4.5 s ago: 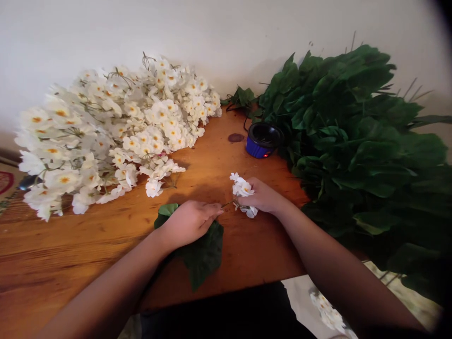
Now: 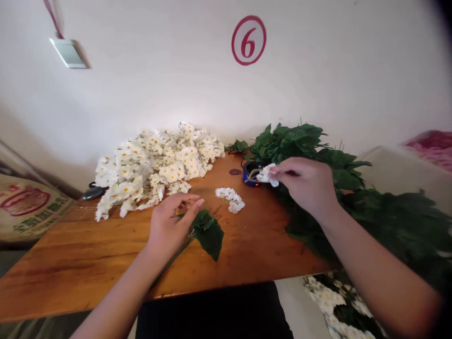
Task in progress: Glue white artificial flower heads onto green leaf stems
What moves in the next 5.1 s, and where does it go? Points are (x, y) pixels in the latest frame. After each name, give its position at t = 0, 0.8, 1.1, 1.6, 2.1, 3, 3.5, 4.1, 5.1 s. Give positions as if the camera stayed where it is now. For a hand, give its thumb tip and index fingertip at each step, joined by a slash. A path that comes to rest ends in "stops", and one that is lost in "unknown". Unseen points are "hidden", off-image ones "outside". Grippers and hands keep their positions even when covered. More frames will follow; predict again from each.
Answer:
green leaf stem: (206, 231) (210, 234) (211, 235) (209, 226) (209, 233) (212, 227) (212, 227) (213, 228) (205, 218)
white flower sprig: (266, 175) (259, 167) (259, 167) (266, 157) (239, 201) (239, 203) (239, 203) (238, 212) (238, 199)
left hand: (202, 206)/(200, 204) (202, 216)/(201, 218) (204, 213)/(202, 218) (204, 206)/(203, 212) (213, 213)/(208, 216) (214, 211)/(209, 217) (214, 211)/(209, 217) (216, 214)/(212, 219) (194, 190)/(195, 187)
right hand: (271, 173)/(269, 175) (262, 164)/(258, 168) (263, 165)/(259, 168) (269, 154)/(265, 159) (240, 195)/(238, 197) (239, 199)/(236, 200) (238, 199)/(237, 201) (233, 210)/(230, 209) (236, 198)/(243, 183)

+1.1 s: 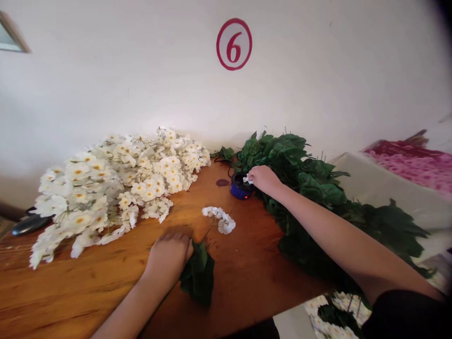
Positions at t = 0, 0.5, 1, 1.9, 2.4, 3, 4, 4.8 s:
green leaf stem: (198, 268) (195, 260) (196, 269) (199, 260) (200, 260) (201, 262) (191, 251) (191, 251)
white flower sprig: (248, 180) (256, 171) (231, 224) (232, 225) (232, 225) (230, 235) (229, 220) (232, 220)
white flower sprig: (157, 208) (157, 208) (157, 208) (157, 208) (157, 208) (157, 208) (164, 211) (218, 288)
left hand: (189, 241)/(186, 247) (189, 235)/(188, 240) (201, 242)/(195, 245) (201, 238)/(195, 245) (202, 239)/(196, 246) (204, 242)/(199, 247) (177, 216)/(177, 211) outside
right hand: (253, 178)/(249, 182) (260, 168)/(256, 173) (232, 219)/(230, 222) (230, 221)/(227, 223) (229, 221)/(227, 225) (223, 234)/(219, 233) (226, 221)/(234, 203) (237, 297)/(202, 302)

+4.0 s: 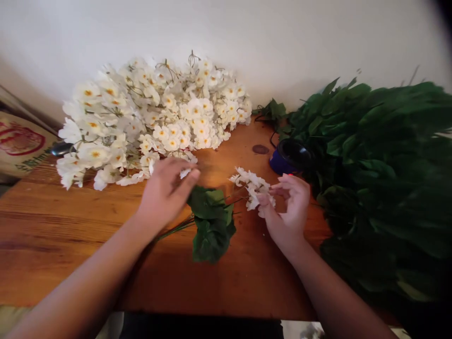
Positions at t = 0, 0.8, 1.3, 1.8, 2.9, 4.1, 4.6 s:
white flower sprig: (184, 164) (233, 265) (241, 300) (200, 288) (237, 267) (296, 151) (301, 167)
right hand: (260, 197)/(281, 178) outside/(217, 327) unknown

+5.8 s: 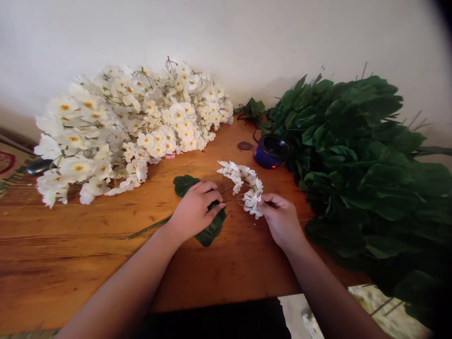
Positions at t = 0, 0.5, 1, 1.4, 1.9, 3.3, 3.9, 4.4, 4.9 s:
green leaf stem: (208, 217) (207, 217) (208, 217) (207, 217) (210, 216) (202, 219) (210, 213) (206, 206) (237, 206)
white flower sprig: (234, 172) (234, 172) (234, 172) (234, 172) (234, 172) (234, 172) (244, 168) hidden hidden
white flower sprig: (253, 202) (252, 203) (253, 203) (250, 211) (244, 212) (243, 213) (265, 218) hidden hidden
left hand: (223, 204)/(222, 205) (223, 206)/(222, 206) (223, 205)/(223, 207) (224, 209)/(224, 210) (222, 208)/(222, 212) (223, 208)/(222, 208) (175, 221)/(176, 219) (192, 243)/(192, 247) (195, 243)/(170, 216)
right hand: (255, 201)/(258, 200) (254, 203)/(259, 202) (259, 198)/(253, 192) (239, 215)/(242, 216) (240, 219)/(246, 222) (234, 208)/(238, 215) (268, 199)/(263, 200) (221, 257)/(212, 226) (226, 228)/(219, 228)

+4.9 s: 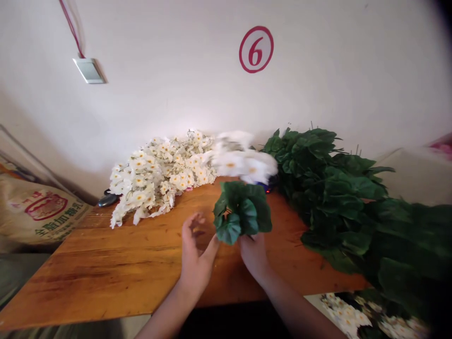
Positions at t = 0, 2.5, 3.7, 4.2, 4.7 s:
green leaf stem: (240, 211) hidden (240, 236) (231, 219) (237, 218)
left hand: (216, 233)/(201, 216) (199, 215)/(203, 214) (227, 210)/(220, 206) (198, 198)/(197, 197) (225, 217)/(229, 204)

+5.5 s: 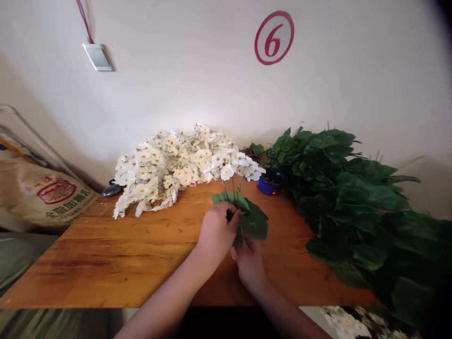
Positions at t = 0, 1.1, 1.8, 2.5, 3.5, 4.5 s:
green leaf stem: (244, 217) (241, 222) (221, 214) (217, 222) (215, 220) (201, 237)
white flower sprig: hidden hidden hidden (193, 164) (228, 196) (227, 248)
left hand: (238, 211)/(238, 216) (235, 218)/(233, 223) (217, 214)/(218, 213) (210, 215)/(212, 213) (217, 211)/(213, 186) (222, 239)/(232, 219)

